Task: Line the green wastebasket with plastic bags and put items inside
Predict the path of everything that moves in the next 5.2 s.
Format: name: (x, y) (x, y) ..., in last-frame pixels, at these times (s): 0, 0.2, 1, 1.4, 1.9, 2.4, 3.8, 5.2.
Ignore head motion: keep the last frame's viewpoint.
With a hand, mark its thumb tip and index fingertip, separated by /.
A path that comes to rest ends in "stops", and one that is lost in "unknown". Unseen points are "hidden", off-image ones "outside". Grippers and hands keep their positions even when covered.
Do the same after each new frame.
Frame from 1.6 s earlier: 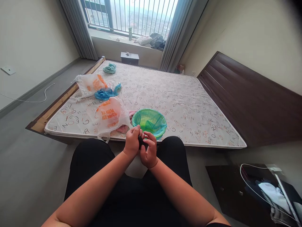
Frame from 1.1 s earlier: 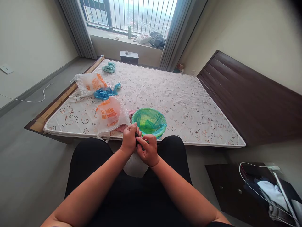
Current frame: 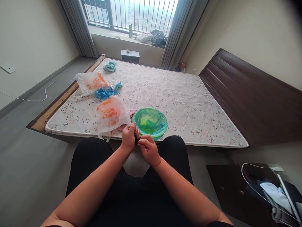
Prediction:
crumpled black plastic bag: (137, 137) (137, 136) (148, 133) (147, 135) (147, 135) (149, 137) (143, 133) (148, 135)
right hand: (140, 143)/(137, 143) (141, 139)/(141, 139) (152, 132)/(153, 133) (152, 132)/(153, 132) (153, 131)/(152, 131) (151, 135)/(151, 133) (148, 133)/(150, 135) (148, 134)/(144, 136)

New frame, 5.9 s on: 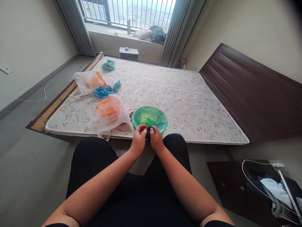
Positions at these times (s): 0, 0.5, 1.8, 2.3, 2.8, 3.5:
crumpled black plastic bag: (148, 133) (147, 124) (147, 128) stops
right hand: (149, 129)/(146, 132) (149, 123)/(150, 120) (171, 119)/(170, 121) (170, 117)/(166, 119) (169, 117)/(166, 119) (164, 119)/(164, 119)

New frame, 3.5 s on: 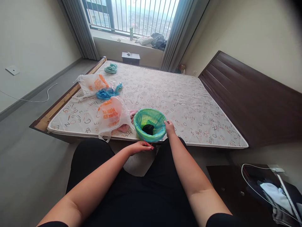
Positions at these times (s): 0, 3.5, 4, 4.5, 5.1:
left hand: (152, 148)/(153, 149) (136, 127)/(138, 123) (137, 127)/(138, 123) (134, 126)/(135, 121) (135, 127)/(135, 121)

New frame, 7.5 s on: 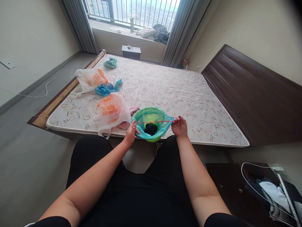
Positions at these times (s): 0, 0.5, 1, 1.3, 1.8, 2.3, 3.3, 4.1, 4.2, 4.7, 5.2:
green plastic wastebasket: (151, 125) (151, 127) (152, 134) (151, 136) (152, 137) (152, 137) (151, 139) (152, 141) (151, 142) (152, 137) (156, 121)
blue bag with red drawstring: (152, 126) (152, 129) (153, 135) (152, 137) (152, 137) (153, 138) (150, 135) (147, 140) (146, 140) (152, 138) (153, 136)
left hand: (135, 123)/(136, 121) (136, 124)/(135, 118) (138, 125)/(137, 119) (133, 123)/(135, 120) (138, 126)/(136, 124) (140, 127)/(138, 125) (139, 128)/(139, 124) (140, 127)/(140, 126) (140, 127)/(140, 126) (139, 126)/(138, 124) (137, 126)/(137, 126)
right hand: (180, 117)/(180, 117) (170, 119)/(169, 121) (162, 124)/(163, 124) (160, 128)/(161, 125) (165, 122)/(168, 121) (167, 118)/(166, 122) (157, 113)/(156, 115) (148, 136)/(150, 139) (146, 139)/(148, 142) (166, 125)/(165, 129) (169, 123)/(169, 127)

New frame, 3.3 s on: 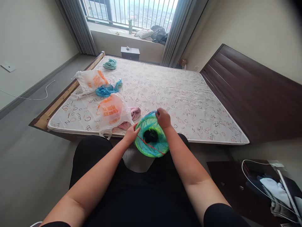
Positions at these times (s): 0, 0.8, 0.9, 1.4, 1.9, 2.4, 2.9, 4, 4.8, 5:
crumpled black plastic bag: (151, 136) (151, 136) (151, 136) (151, 136) (151, 136) (153, 130) (152, 129) (152, 126) (150, 128) (152, 124)
green plastic wastebasket: (152, 137) (153, 140) (153, 141) (153, 136) (158, 120) stops
blue bag with red drawstring: (151, 134) (148, 139) (147, 139) (153, 137) (154, 135) (152, 129) (152, 127) (155, 125) (150, 125) (162, 125)
left hand: (141, 128)/(140, 123) (141, 127)/(141, 126) (141, 126)/(141, 126) (140, 126)/(139, 124) (138, 125)/(138, 126) (134, 126)/(134, 124) (131, 120)/(133, 123) (127, 118)/(126, 120) (131, 119)/(126, 127) (122, 115)/(118, 124)
right hand: (157, 113)/(157, 114) (149, 135)/(151, 139) (147, 138)/(149, 141) (166, 124)/(166, 128) (170, 122)/(170, 126) (172, 118)/(171, 123) (174, 118)/(174, 118) (183, 121)/(183, 121) (174, 125)/(175, 128) (194, 119)/(190, 126)

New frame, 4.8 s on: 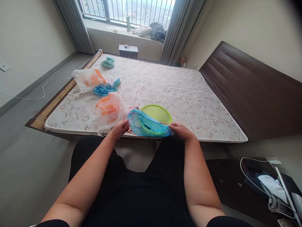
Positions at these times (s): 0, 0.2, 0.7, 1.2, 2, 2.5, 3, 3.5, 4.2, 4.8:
blue bag with red drawstring: (148, 124) (159, 124) (158, 120) (154, 122) (147, 125) (139, 120) (141, 121) (140, 121) (145, 124) (145, 124)
left hand: (128, 118)/(124, 126) (119, 114)/(115, 124) (119, 112)/(122, 110) (128, 114)/(127, 109) (147, 119)/(147, 117) (150, 125)/(151, 121) (148, 123)/(150, 123) (145, 125)/(153, 124) (145, 121)/(145, 127) (140, 119)/(140, 124)
right hand: (172, 124)/(173, 127) (191, 117)/(188, 125) (183, 119)/(188, 113) (185, 112)/(173, 110) (157, 115)/(153, 117) (152, 116)/(152, 117) (148, 119)/(147, 123) (150, 118)/(149, 122) (158, 115)/(155, 120) (148, 127)/(150, 135)

